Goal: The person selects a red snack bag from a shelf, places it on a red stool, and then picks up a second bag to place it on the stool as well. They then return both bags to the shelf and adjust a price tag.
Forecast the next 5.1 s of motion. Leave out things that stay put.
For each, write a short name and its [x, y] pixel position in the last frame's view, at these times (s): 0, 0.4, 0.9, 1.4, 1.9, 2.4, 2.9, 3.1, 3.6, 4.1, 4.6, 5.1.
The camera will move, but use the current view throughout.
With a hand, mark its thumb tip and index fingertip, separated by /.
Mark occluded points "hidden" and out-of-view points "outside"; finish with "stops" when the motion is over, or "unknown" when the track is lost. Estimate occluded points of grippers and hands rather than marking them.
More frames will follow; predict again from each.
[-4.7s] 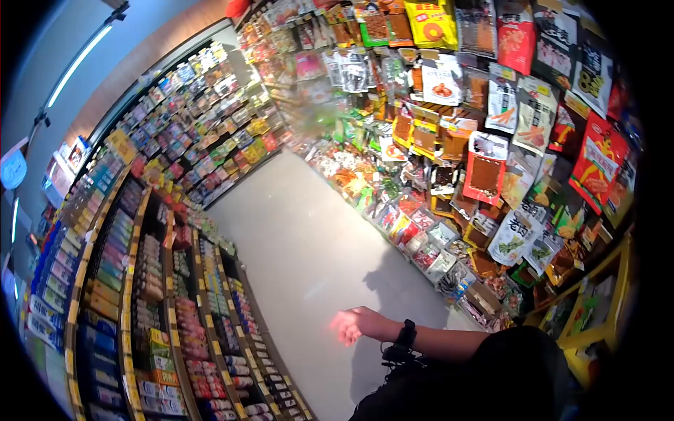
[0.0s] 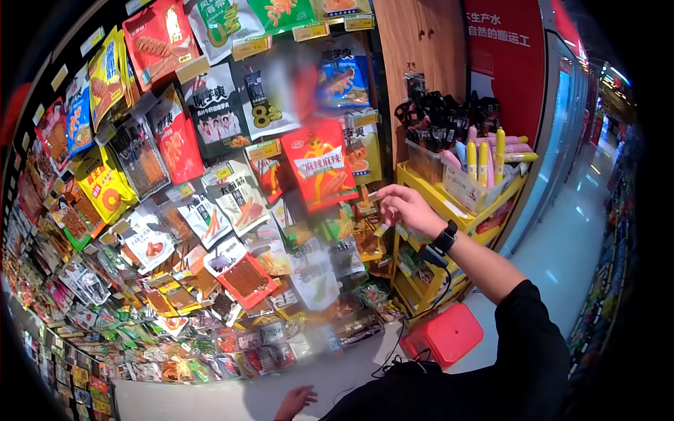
left hand: [308, 389]/[314, 386] [290, 278]/[292, 273] [283, 174]/[288, 174] [301, 194]/[303, 205] [299, 189]/[309, 206] [306, 193]/[307, 206] [310, 193]/[309, 216] stops
right hand: [387, 198]/[378, 196] [368, 170]/[362, 164] [362, 187]/[356, 175] [363, 190]/[355, 178] [364, 199]/[353, 189] [366, 198]/[355, 187] [366, 199]/[355, 179] stops

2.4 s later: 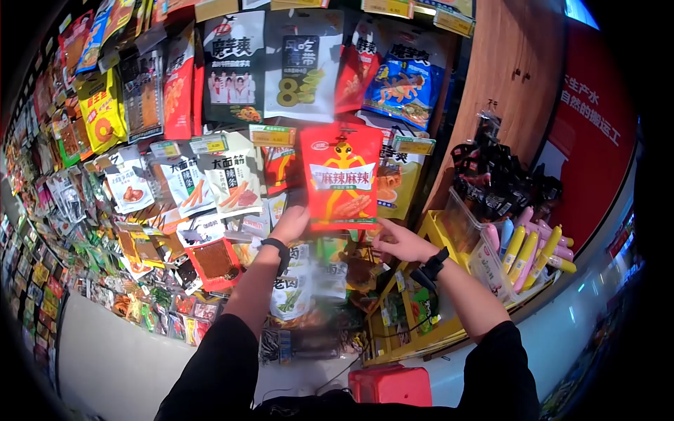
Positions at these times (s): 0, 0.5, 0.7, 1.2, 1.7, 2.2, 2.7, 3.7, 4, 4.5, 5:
left hand: [312, 201]/[308, 215] [315, 205]/[305, 229] [316, 207]/[303, 229] [315, 209]/[306, 221] stops

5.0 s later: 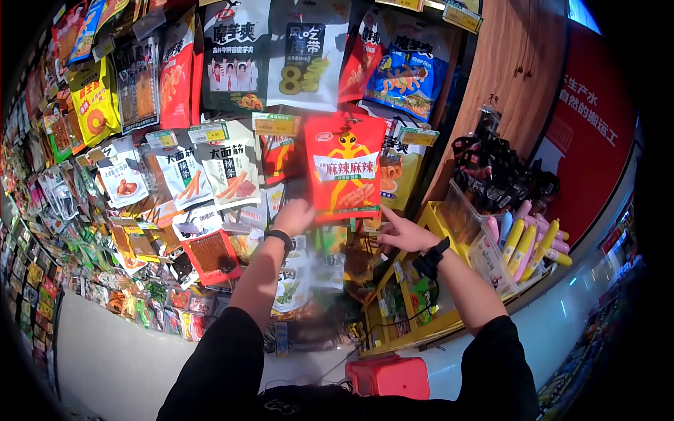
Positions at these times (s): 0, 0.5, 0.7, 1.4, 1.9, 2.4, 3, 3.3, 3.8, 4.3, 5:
red snack bag with yellow figure: [345, 168] [347, 168] [347, 168] [343, 172] [343, 174] [348, 174] [349, 173] [350, 173] [349, 174] [349, 174] [355, 191]
left hand: [315, 201]/[304, 214] [316, 203]/[306, 210] [317, 203]/[307, 212] [314, 205]/[305, 216] [316, 209]/[306, 218] [314, 212]/[302, 215] [313, 205]/[302, 207] [312, 201]/[305, 194] [307, 195]/[310, 209] [310, 197]/[315, 203] [319, 230]/[322, 225]
right hand: [381, 236]/[378, 201] [383, 236]/[377, 203] [383, 236]/[377, 205] [384, 222]/[381, 226] [382, 228]/[382, 229] [376, 227]/[378, 232] [379, 224]/[374, 228] [378, 227]/[377, 232] [378, 230]/[377, 235] [380, 232]/[371, 228] [407, 246]/[395, 242]

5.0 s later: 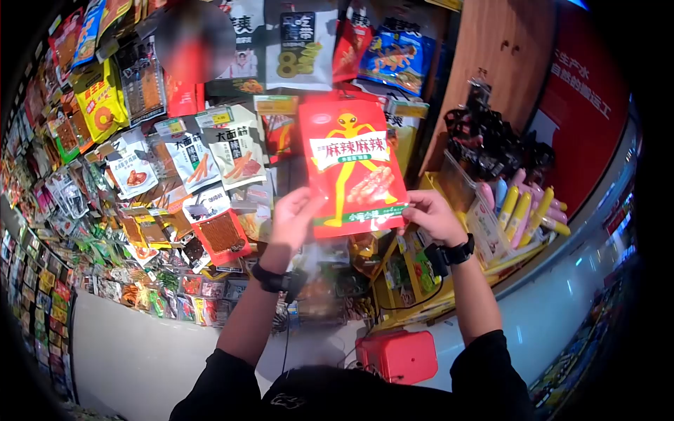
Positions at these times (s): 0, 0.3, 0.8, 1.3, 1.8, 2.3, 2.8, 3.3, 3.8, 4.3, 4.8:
red snack bag with yellow figure: [351, 160] [357, 234] [390, 315] [432, 328] [423, 351] [395, 371] [394, 367] [410, 356] stops
left hand: [320, 197]/[323, 192] [330, 284]/[335, 271] [390, 336]/[395, 309] [440, 355]/[451, 336] [421, 355]/[427, 349] [394, 362]/[390, 361] [388, 356]/[388, 354] [396, 352]/[399, 346] [331, 351]/[328, 350] [269, 353]/[266, 356] [238, 330]/[236, 332]
right hand: [402, 208]/[390, 205] [421, 291]/[419, 290] [453, 343]/[451, 337] [475, 370]/[475, 365] [455, 375]/[455, 376] [411, 386]/[405, 386] [407, 380]/[404, 379] [419, 371]/[418, 370] [428, 408]/[427, 407] outside unknown

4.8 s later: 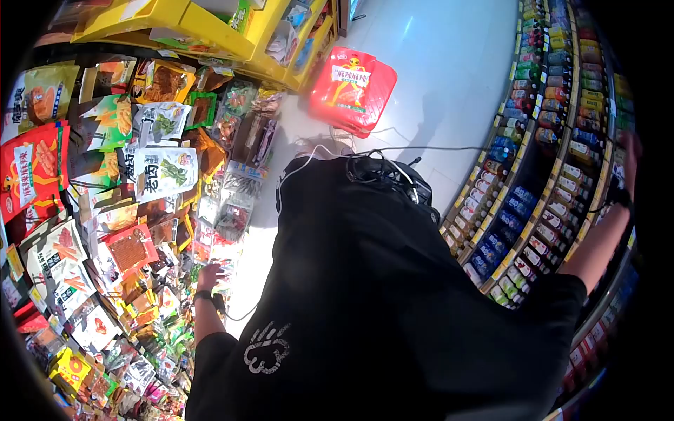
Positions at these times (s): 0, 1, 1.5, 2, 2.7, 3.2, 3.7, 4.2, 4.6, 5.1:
left hand: [217, 261]/[222, 260] [264, 251]/[265, 245] [244, 299]/[244, 298] [247, 323]/[246, 318] [247, 315]/[247, 314] [265, 275]/[262, 274] [298, 264]/[298, 263] [320, 255]/[320, 252] [300, 252]/[300, 245] [271, 254]/[269, 243]
right hand: [627, 132]/[627, 124] [395, 185]/[389, 178] [357, 220]/[356, 210] [308, 232]/[302, 219] [341, 237]/[331, 219] [404, 261]/[402, 246] [416, 278]/[414, 270] [416, 283]/[411, 279] [420, 279]/[412, 278] [431, 226]/[425, 228]

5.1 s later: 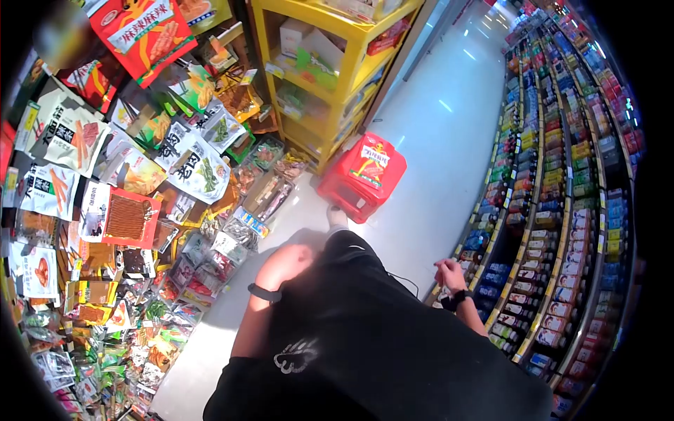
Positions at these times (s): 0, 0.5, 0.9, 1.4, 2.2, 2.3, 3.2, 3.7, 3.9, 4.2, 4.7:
left hand: [311, 260]/[309, 252] [300, 261]/[297, 256] [337, 234]/[334, 235] [357, 212]/[355, 213] [348, 205]/[344, 207] [349, 205]/[345, 208] [329, 210]/[325, 211] [272, 195]/[268, 195] [257, 198]/[256, 197] [239, 189]/[237, 189] [150, 111]/[152, 107]
right hand: [440, 261]/[435, 265] [419, 214]/[420, 221] [454, 277]/[453, 280] [446, 270]/[445, 272] [454, 256]/[451, 256] [449, 255]/[446, 253] [405, 144]/[400, 146] [346, 35]/[318, 23] [332, 4]/outside outside outside

